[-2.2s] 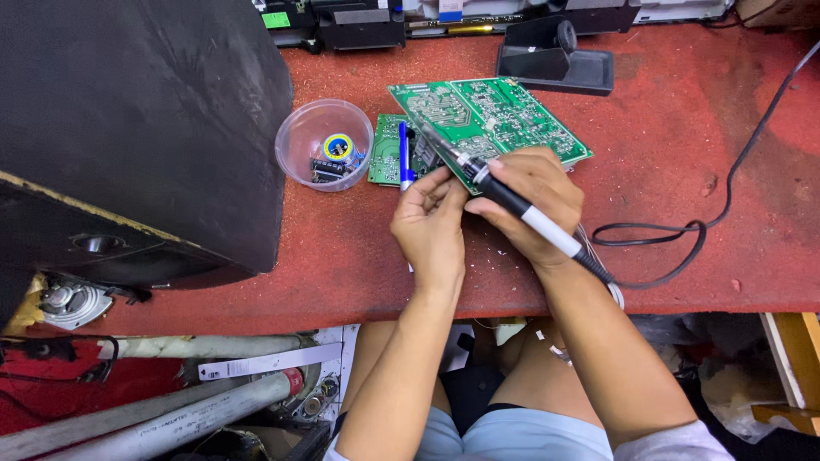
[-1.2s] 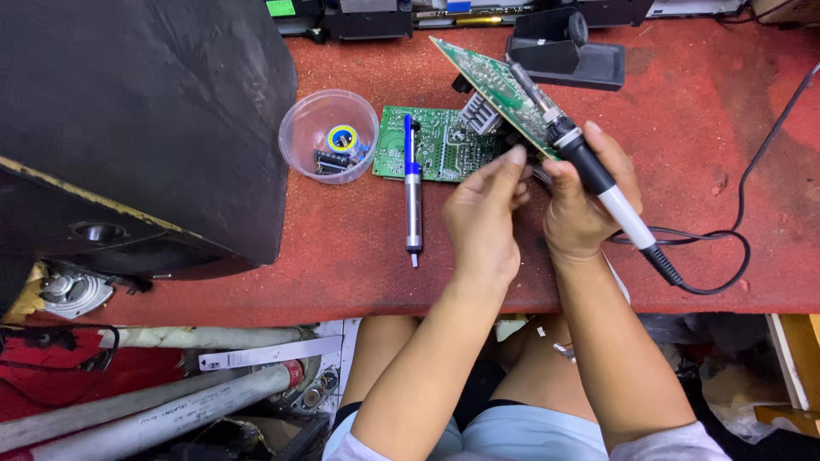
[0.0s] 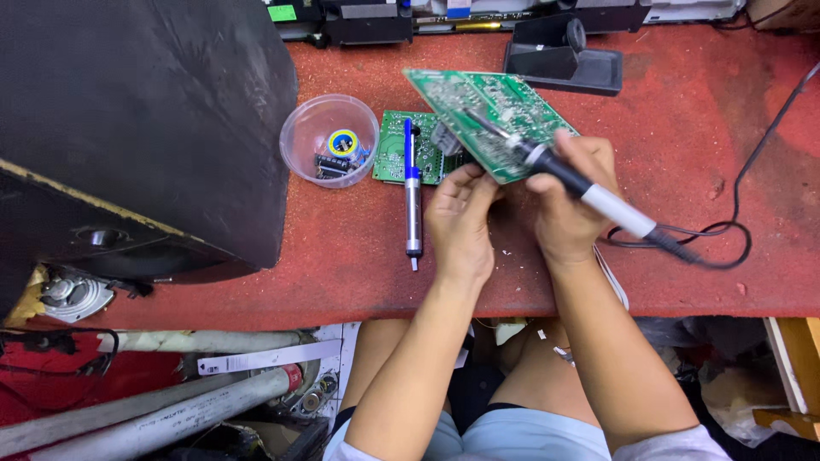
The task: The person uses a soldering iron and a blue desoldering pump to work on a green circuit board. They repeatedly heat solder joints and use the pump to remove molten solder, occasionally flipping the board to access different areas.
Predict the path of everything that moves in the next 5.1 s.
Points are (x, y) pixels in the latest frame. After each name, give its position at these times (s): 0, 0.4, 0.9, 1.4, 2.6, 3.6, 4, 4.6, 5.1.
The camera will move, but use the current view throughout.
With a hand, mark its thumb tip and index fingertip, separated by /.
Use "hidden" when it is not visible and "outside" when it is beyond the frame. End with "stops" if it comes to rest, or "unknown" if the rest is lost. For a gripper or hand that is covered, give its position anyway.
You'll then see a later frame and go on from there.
large green circuit board: (493, 122) (492, 125) (491, 128) (525, 98) (484, 138) (479, 142) (476, 140) stops
black and white soldering iron: (577, 183) (598, 161) (619, 146) (670, 131) (620, 140) (599, 142) (592, 139) (569, 118) (567, 126)
blue and silver desoldering pump: (413, 193) (413, 193) (413, 193) (413, 193) (413, 193) (399, 194) (389, 194) stops
left hand: (497, 175)/(482, 166) (493, 180)/(477, 170) (480, 182)/(472, 176) (545, 153)/(532, 139) (478, 198)/(473, 194) (451, 210)/(452, 212) (448, 208)/(440, 213) (448, 213)/(440, 223) (444, 214)/(437, 226)
right hand: (528, 177)/(563, 135) (558, 140)/(580, 112) (608, 136)/(585, 127) (674, 121)/(655, 98) (616, 125)/(580, 132) (581, 126)/(559, 141) (570, 128)/(553, 142) (542, 106)/(530, 129) (533, 117)/(532, 129)

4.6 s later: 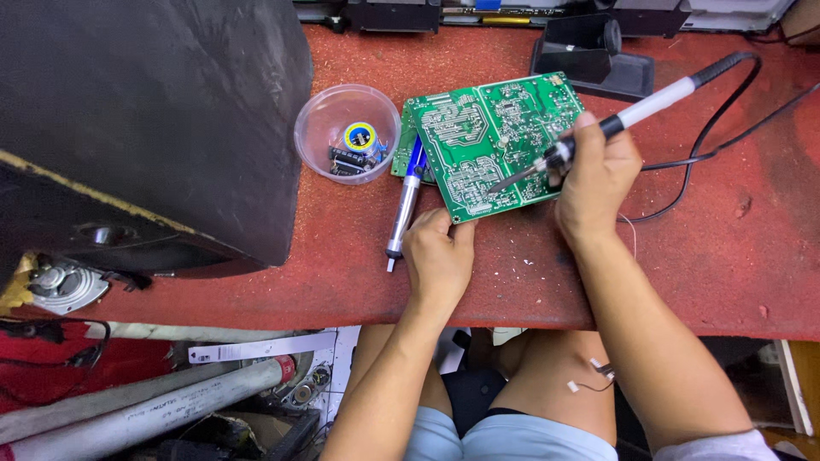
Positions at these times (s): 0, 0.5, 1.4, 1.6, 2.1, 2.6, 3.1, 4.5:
right hand: (582, 112)/(566, 136) (571, 123)/(567, 135) (582, 123)/(587, 132) stops

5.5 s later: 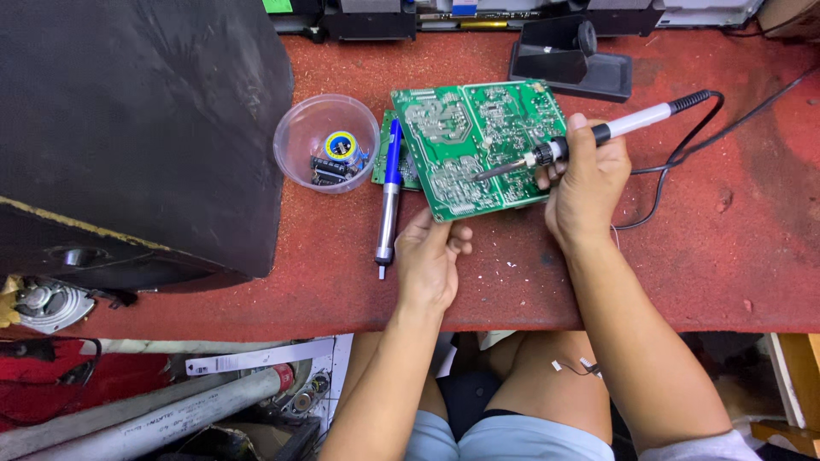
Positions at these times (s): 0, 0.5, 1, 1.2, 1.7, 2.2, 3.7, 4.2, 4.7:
left hand: (452, 209)/(453, 207) (464, 222)/(467, 221) (463, 222)/(470, 227) (463, 224)/(471, 230) (456, 227)/(467, 227) (453, 226)/(463, 227) (454, 224)/(465, 227) (453, 223)/(463, 225) (451, 221)/(459, 222)
right hand: (577, 114)/(576, 130) (570, 118)/(570, 133) (567, 117)/(567, 135) (567, 117)/(567, 135) (563, 121)/(564, 137) (563, 122)/(564, 136) (564, 120)/(562, 136) (565, 121)/(564, 135) (558, 122)/(558, 138)

